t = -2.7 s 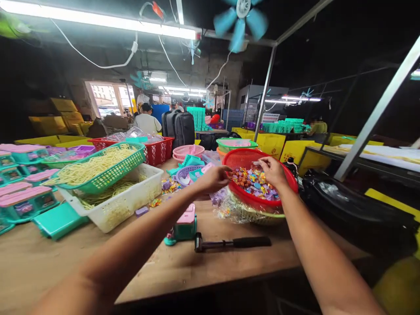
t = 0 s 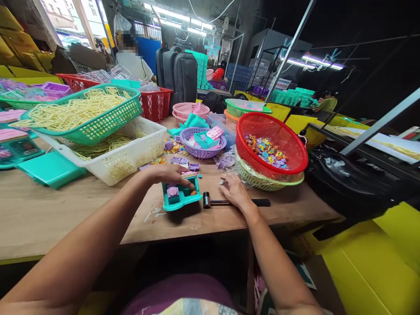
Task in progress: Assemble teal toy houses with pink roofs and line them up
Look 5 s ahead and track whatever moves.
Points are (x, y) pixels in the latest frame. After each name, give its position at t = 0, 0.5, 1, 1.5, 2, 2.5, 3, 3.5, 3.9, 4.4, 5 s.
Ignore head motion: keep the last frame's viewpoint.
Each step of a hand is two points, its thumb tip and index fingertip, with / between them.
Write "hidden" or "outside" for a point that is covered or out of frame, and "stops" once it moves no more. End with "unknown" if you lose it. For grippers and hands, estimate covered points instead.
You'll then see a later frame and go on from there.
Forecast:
teal toy house with pink roof: (182, 191) (183, 194) (182, 196) (188, 196) (185, 197) (183, 197) (185, 194) (186, 194) (188, 197) stops
left hand: (195, 189)/(190, 182) (196, 189)/(191, 182) (195, 190)/(191, 183) (199, 190)/(192, 181) (201, 182)/(190, 181) (200, 173)/(190, 184) (200, 174)/(191, 184) (201, 175)/(190, 184) (201, 186)/(190, 183) (200, 194)/(194, 182) (199, 192)/(192, 178)
right hand: (220, 186)/(219, 180) (212, 181)/(212, 179) (199, 193)/(197, 193) (219, 183)/(218, 188) (196, 193)/(201, 190) (194, 189)/(196, 185) (195, 186)/(192, 182) (193, 193)/(197, 189) (195, 193)/(196, 192) (219, 188)/(217, 184) (221, 198)/(212, 193)

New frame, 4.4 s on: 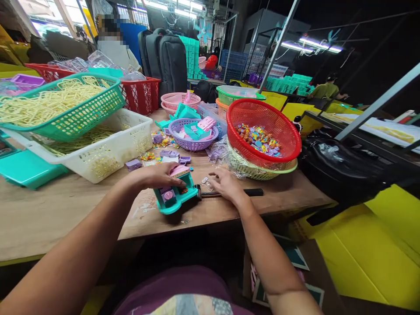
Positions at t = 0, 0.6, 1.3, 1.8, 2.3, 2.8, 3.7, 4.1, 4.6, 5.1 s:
teal toy house with pink roof: (176, 191) (177, 189) (176, 190) (177, 191) (177, 191) (176, 192) (176, 198) (179, 194) (152, 206) outside
left hand: (188, 186)/(183, 174) (187, 184)/(182, 170) (186, 185)/(182, 173) (186, 187)/(181, 171) (187, 187)/(182, 171) (187, 185)/(181, 175) (183, 210)/(189, 168) (183, 203)/(180, 178) (158, 217)/(156, 184) outside
right hand: (210, 179)/(209, 176) (213, 189)/(204, 184) (219, 178)/(220, 182) (211, 171)/(211, 174) (195, 177)/(195, 176) (197, 180)/(190, 179) (190, 203)/(187, 168) (181, 204)/(178, 168) (163, 211)/(149, 178) (10, 233)/outside

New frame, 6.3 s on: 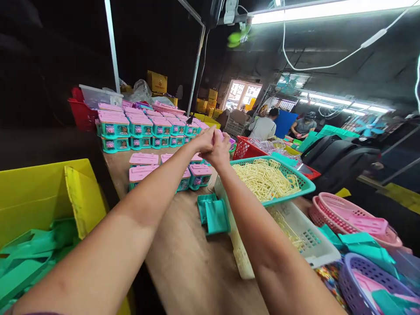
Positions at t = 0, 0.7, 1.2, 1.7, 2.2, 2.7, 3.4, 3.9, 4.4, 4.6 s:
teal toy house with pink roof: (214, 143) (215, 168) (215, 166) (215, 164) (214, 162) (207, 159) (201, 156) stops
teal toy house with pink roof: (200, 176) (199, 174) (197, 170) (196, 170) (196, 170) (188, 169) (182, 165) stops
teal toy house with pink roof: (182, 179) (182, 179) (182, 179) (182, 179) (175, 177) (166, 173) (161, 169) stops
teal toy house with pink roof: (142, 178) (142, 178) (142, 178) (142, 178) (142, 178) (142, 178) (142, 178) (138, 176) (134, 175) (134, 175)
left hand: (216, 148)/(217, 127) (205, 176)/(203, 162) (200, 170)/(199, 158) (202, 168)/(199, 158) (184, 168)/(178, 156) (175, 162)/(170, 154) (144, 138)/(144, 137) unknown
right hand: (204, 153)/(215, 129) (211, 161)/(221, 150) (205, 157)/(212, 156) (205, 157)/(211, 156) (194, 149)/(202, 148) (183, 149)/(191, 149) (189, 147)/(196, 145) (179, 164)/(188, 164) (161, 171)/(172, 168) (164, 174)/(174, 170)

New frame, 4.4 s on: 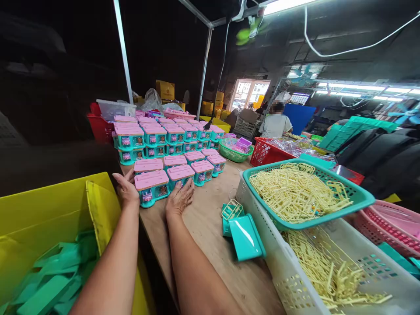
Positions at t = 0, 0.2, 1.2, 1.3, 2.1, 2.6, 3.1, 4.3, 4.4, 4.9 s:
left hand: (116, 176)/(135, 171) (114, 189)/(130, 180) unknown

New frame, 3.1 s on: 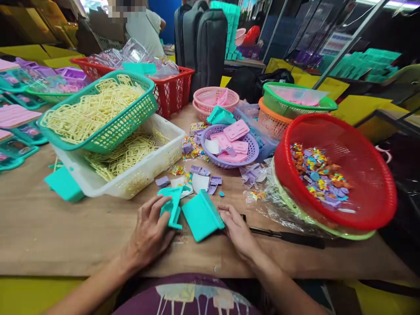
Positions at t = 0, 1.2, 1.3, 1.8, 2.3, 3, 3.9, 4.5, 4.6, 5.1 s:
teal house half with inner box: (171, 206) (183, 185) (182, 185) (184, 186) (185, 187) (186, 186) (187, 187) (186, 187) (185, 187) (188, 191)
teal house half shell: (203, 215) hidden hidden hidden hidden (209, 191) (206, 192) (207, 190) (210, 190) (204, 193)
left hand: (170, 226)/(171, 220) (179, 207)/(191, 176) (180, 207)/(191, 176) unknown

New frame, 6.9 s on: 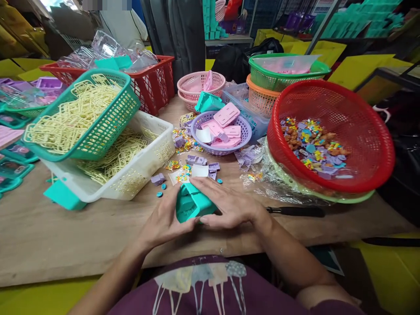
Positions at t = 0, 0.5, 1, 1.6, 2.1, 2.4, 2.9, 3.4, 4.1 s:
teal house half with inner box: (186, 203) (198, 203) (195, 216) (190, 219) (183, 213) (193, 196) (199, 191) (181, 196) (187, 197)
teal house half shell: (202, 203) (210, 210) (212, 216) (206, 218) (196, 218) (199, 200) (206, 193) (187, 209) (195, 202)
left hand: (196, 216)/(187, 186) (207, 204)/(197, 197) (198, 188)/(204, 181) (197, 194)/(203, 193) (197, 190)/(202, 186) (203, 212)/(197, 183) (206, 205)/(199, 176) (191, 219)/(175, 183) (190, 211)/(190, 179)
right hand: (197, 223)/(188, 182) (220, 171)/(195, 181) (214, 168)/(191, 180) (207, 173)/(191, 181) (204, 178)/(189, 174) (200, 185)/(187, 177) (213, 177)/(197, 174) (194, 197)/(190, 170) (186, 223)/(202, 186)

